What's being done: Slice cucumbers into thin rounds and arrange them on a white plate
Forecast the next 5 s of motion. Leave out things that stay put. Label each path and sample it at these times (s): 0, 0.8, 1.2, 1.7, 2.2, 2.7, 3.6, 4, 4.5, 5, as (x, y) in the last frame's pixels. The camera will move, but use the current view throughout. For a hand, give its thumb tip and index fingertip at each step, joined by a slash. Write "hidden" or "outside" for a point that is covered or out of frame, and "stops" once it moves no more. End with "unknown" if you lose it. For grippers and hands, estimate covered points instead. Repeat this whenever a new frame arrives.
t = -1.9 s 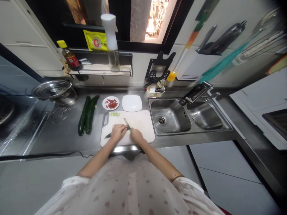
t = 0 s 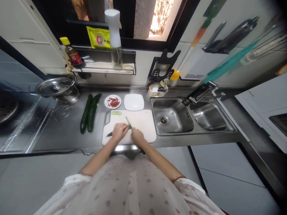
kitchen knife with black handle: (130, 127) (133, 131) (131, 127) (130, 126) (133, 131) (137, 131) (142, 129) stops
thin cucumber slice: hidden hidden hidden hidden hidden hidden (132, 126) (131, 127) (123, 115) (122, 113)
left hand: (128, 128)/(130, 127) (128, 127)/(130, 126) (128, 127)/(129, 126) (128, 127)/(129, 126) (128, 128)/(130, 126) (128, 128)/(129, 126) (132, 127)/(132, 125) (131, 127)/(131, 127) (123, 115)/(121, 116) (120, 113)/(121, 111)
right hand: (134, 132)/(133, 130) (137, 138)/(136, 136) (134, 132)/(133, 131) (134, 131)/(133, 129) (137, 137)/(135, 136) (141, 137)/(140, 136) (143, 131)/(139, 125) (144, 131)/(139, 126) (146, 133)/(142, 127) (146, 132)/(142, 126)

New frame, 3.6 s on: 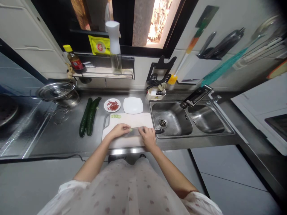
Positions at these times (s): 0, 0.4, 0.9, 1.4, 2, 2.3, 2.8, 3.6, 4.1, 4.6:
kitchen knife with black handle: (141, 132) (141, 132) (142, 133) (142, 132) (141, 131) (141, 131) (141, 130) (137, 125) (134, 128) (131, 128)
thin cucumber slice: (131, 129) (131, 130) (122, 118) stops
left hand: (131, 130)/(131, 128) (131, 130)/(130, 130) (122, 118)/(121, 119) (119, 116)/(120, 114) (119, 117)/(121, 117) (118, 117)/(121, 117) (122, 124)/(122, 123) (126, 130)/(126, 130) stops
right hand: (143, 134)/(138, 128) (143, 134)/(138, 129) (145, 135)/(141, 130) (145, 135)/(141, 129) (145, 133)/(140, 128) (144, 133)/(141, 129) (146, 133)/(142, 128) (139, 129)/(137, 129) (136, 132)/(135, 131) (134, 133)/(134, 132)

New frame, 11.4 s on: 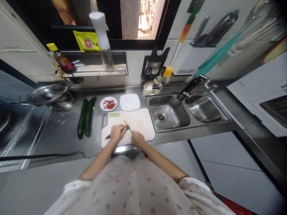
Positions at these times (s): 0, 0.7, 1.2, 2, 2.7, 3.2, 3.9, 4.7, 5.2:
kitchen knife with black handle: (130, 130) (128, 126) (131, 130) (128, 125) (133, 133) (134, 135) (140, 135) (141, 133) (141, 131)
left hand: (126, 128)/(127, 127) (126, 128)/(127, 127) (127, 127)/(128, 127) (126, 127)/(128, 127) (126, 128)/(127, 127) (126, 128)/(127, 127) (127, 128)/(126, 125) (130, 126)/(130, 125) (129, 121)/(129, 122)
right hand: (134, 136)/(133, 135) (132, 131)/(130, 129) (135, 137)/(134, 135) (132, 130)/(130, 128) (137, 140)/(135, 138) (139, 144)/(138, 142) (143, 141)/(142, 141) (143, 138)/(142, 138) (144, 137)/(142, 137)

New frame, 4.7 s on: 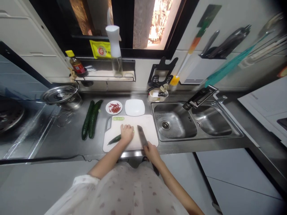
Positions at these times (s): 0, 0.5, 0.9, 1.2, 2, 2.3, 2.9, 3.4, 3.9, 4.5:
kitchen knife with black handle: (143, 140) (143, 138) (144, 138) (143, 137) (143, 137) (142, 137) (136, 135) (134, 134) (134, 134) (135, 137)
thin cucumber slice: (133, 130) (132, 126) (124, 119) stops
left hand: (133, 132)/(133, 130) (132, 127)/(132, 128) (122, 119)/(123, 118) (121, 118)/(122, 117) (120, 116)/(121, 116) (121, 124)/(121, 123) (128, 134)/(130, 132) stops
right hand: (146, 145)/(144, 146) (146, 145)/(144, 144) (147, 143)/(144, 143) (146, 143)/(144, 142) (146, 142)/(144, 142) (145, 142)/(143, 142) (139, 141)/(137, 139) (138, 140)/(136, 138) (137, 141)/(136, 138) (139, 143)/(137, 141)

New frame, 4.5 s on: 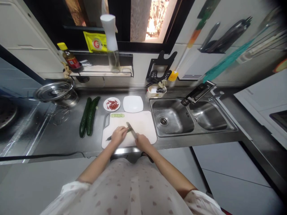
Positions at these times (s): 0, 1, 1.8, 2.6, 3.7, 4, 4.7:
kitchen knife with black handle: (134, 133) (133, 132) (132, 132) (132, 131) (130, 127) (131, 130) (132, 131)
right hand: (138, 139)/(136, 137) (136, 137)/(135, 136) (136, 137)/(134, 135) (136, 137)/(134, 135) (133, 133)/(131, 130) (135, 136)/(134, 135) (136, 137)/(134, 136)

